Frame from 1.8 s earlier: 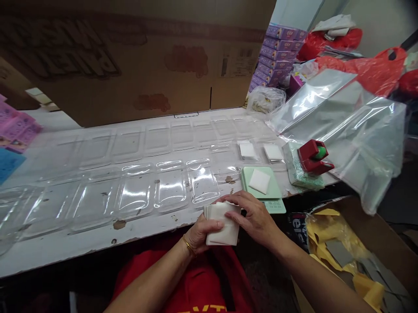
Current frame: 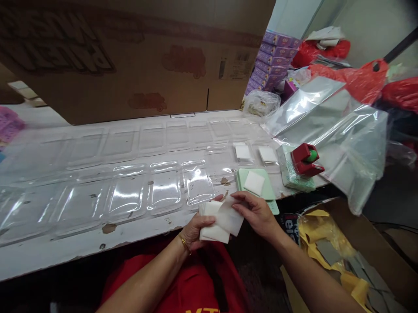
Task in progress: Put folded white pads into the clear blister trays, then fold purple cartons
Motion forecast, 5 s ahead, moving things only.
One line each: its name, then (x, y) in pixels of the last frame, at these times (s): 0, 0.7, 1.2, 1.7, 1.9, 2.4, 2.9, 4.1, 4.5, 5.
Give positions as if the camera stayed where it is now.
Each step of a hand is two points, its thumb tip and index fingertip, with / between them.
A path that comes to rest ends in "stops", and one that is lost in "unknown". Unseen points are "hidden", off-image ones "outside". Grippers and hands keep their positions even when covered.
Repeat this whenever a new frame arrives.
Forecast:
thick stack of white pads: (214, 223) (215, 223) (215, 224) (214, 224) (214, 224) (212, 223) (201, 222) (199, 222) (197, 222) (198, 226)
small bundle of white pads: (254, 183) (254, 183) (254, 183) (254, 183) (255, 184) (253, 186) (219, 162) stops
left hand: (215, 220)/(219, 196) (215, 221)/(218, 198) (215, 222)/(219, 199) (214, 221)/(217, 198) (214, 222)/(217, 198) (211, 221)/(214, 198) (198, 220)/(202, 195) (199, 221)/(202, 191) (197, 221)/(200, 191) (194, 219)/(207, 203)
right hand: (238, 204)/(234, 195) (272, 176)/(269, 169) (259, 178)/(259, 169) (259, 179)/(259, 170) (257, 182)/(257, 171) (257, 183)/(259, 179) (219, 160)/(217, 156) (208, 208)/(202, 200) (210, 209)/(199, 202) (205, 206)/(198, 211)

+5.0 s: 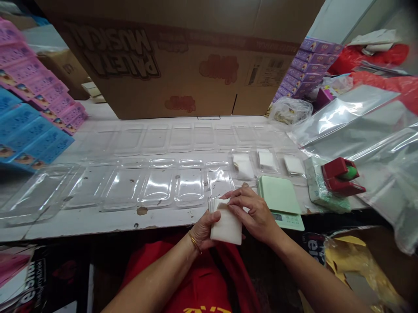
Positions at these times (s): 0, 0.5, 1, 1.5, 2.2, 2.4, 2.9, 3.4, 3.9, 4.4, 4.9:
thick stack of white pads: (226, 222) (226, 222) (224, 221) (228, 220) (237, 223) (237, 226) (237, 228) (236, 227) (236, 226) (234, 227) (227, 224)
small bundle of white pads: hidden hidden hidden (227, 207) (276, 198) (279, 192) (281, 190) (281, 190) (280, 191) stops
left hand: (222, 215)/(233, 202) (228, 226)/(232, 198) (224, 225)/(227, 190) (228, 221)/(230, 190) (239, 222)/(244, 201) (239, 224)/(243, 202) (240, 227)/(243, 203) (240, 226)/(241, 203) (239, 226)/(242, 203) (238, 226)/(241, 203) (229, 222)/(232, 200)
right hand: (234, 204)/(227, 207) (231, 212)/(224, 206) (237, 218)/(225, 210) (240, 216)/(230, 210) (285, 187)/(284, 188) (287, 183)/(283, 181) (300, 188)/(297, 185) (290, 187)/(288, 182) (288, 186)/(287, 187) (289, 184)/(287, 185) (249, 155)/(248, 153)

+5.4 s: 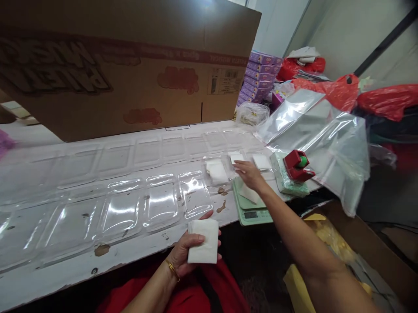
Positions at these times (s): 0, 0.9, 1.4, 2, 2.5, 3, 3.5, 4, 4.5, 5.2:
thick stack of white pads: (203, 241) (207, 242) (192, 251) (170, 261) (182, 260) (179, 261) (187, 252) (192, 245) (194, 247) (201, 245)
small bundle of white pads: (249, 193) (250, 190) (246, 197) (191, 197) (194, 193) stops
left hand: (205, 239)/(209, 214) (209, 240)/(212, 214) (193, 249)/(200, 220) (170, 258)/(178, 223) (187, 263)/(188, 218) (182, 257)/(185, 217) (191, 251)/(192, 213) (199, 247)/(199, 208) (202, 250)/(202, 210) (205, 242)/(206, 210)
right hand: (238, 171)/(232, 167) (253, 188)/(254, 177) (249, 190)/(250, 191) (194, 192)/(186, 185) (191, 247)/(182, 239) (197, 254)/(178, 253) (197, 241)/(187, 239) (203, 237)/(194, 235) (204, 238)/(196, 234) (211, 237)/(204, 238)

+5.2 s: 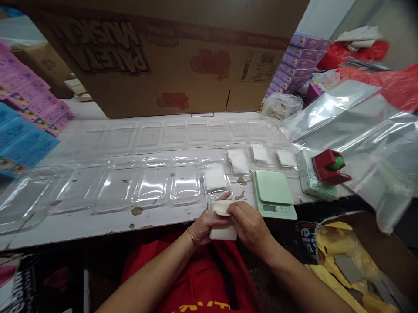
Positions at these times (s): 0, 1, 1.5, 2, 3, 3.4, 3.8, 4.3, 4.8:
small bundle of white pads: (223, 209) (275, 183) stops
left hand: (227, 220)/(228, 193) (231, 222)/(233, 202) (230, 221)/(232, 203) (229, 220)/(231, 203) (232, 220)/(233, 203) (225, 204)/(235, 201) (225, 211)/(232, 202) (223, 204)/(238, 205) (219, 205)/(237, 208)
right hand: (233, 216)/(227, 216) (288, 179)/(285, 172) (276, 191)/(275, 184) (273, 191)/(271, 188) (300, 173)/(296, 176) (239, 231)/(234, 228) (230, 241)/(228, 238) (233, 238)/(230, 238) (232, 235)/(230, 240)

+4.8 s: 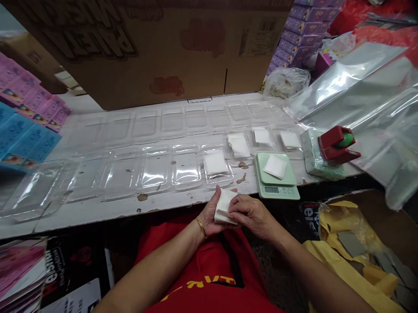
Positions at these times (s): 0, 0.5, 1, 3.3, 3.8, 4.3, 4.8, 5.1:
thick stack of white pads: (226, 207) (229, 201) (226, 201) hidden (228, 196) (222, 211) (224, 203) (222, 199)
small bundle of white pads: (276, 166) (276, 166) (276, 166) (274, 104) (281, 111) stops
left hand: (218, 187)/(237, 190) (228, 190)/(235, 185) (226, 192)/(233, 186) unknown
right hand: (231, 215)/(230, 218) (293, 161)/(291, 163) (289, 169)/(288, 161) (272, 106)/(270, 102) (240, 186)/(230, 175) (241, 204)/(231, 201) (242, 203)/(226, 195) (240, 201)/(224, 192)

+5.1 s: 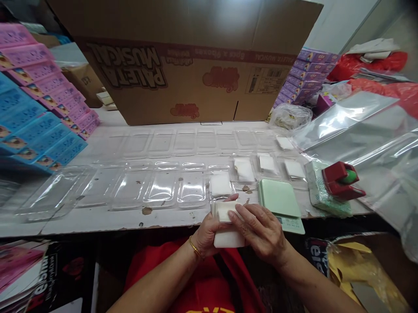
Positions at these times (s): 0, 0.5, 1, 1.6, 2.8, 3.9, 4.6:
thick stack of white pads: (228, 224) (233, 221) (238, 225) (235, 232) (239, 234) (240, 237) (235, 232)
small bundle of white pads: hidden hidden (251, 217) (281, 194) stops
left hand: (234, 224)/(232, 193) (238, 221)/(238, 194) (242, 223)/(250, 215) (238, 232)/(241, 212) (243, 239)/(249, 216) (244, 237)/(252, 223) (239, 231)/(242, 212)
right hand: (245, 229)/(231, 217) (247, 224)/(236, 212) (263, 207)/(256, 206) (294, 187)/(292, 180) (253, 224)/(245, 216) (270, 212)/(266, 214) (294, 186)/(292, 181)

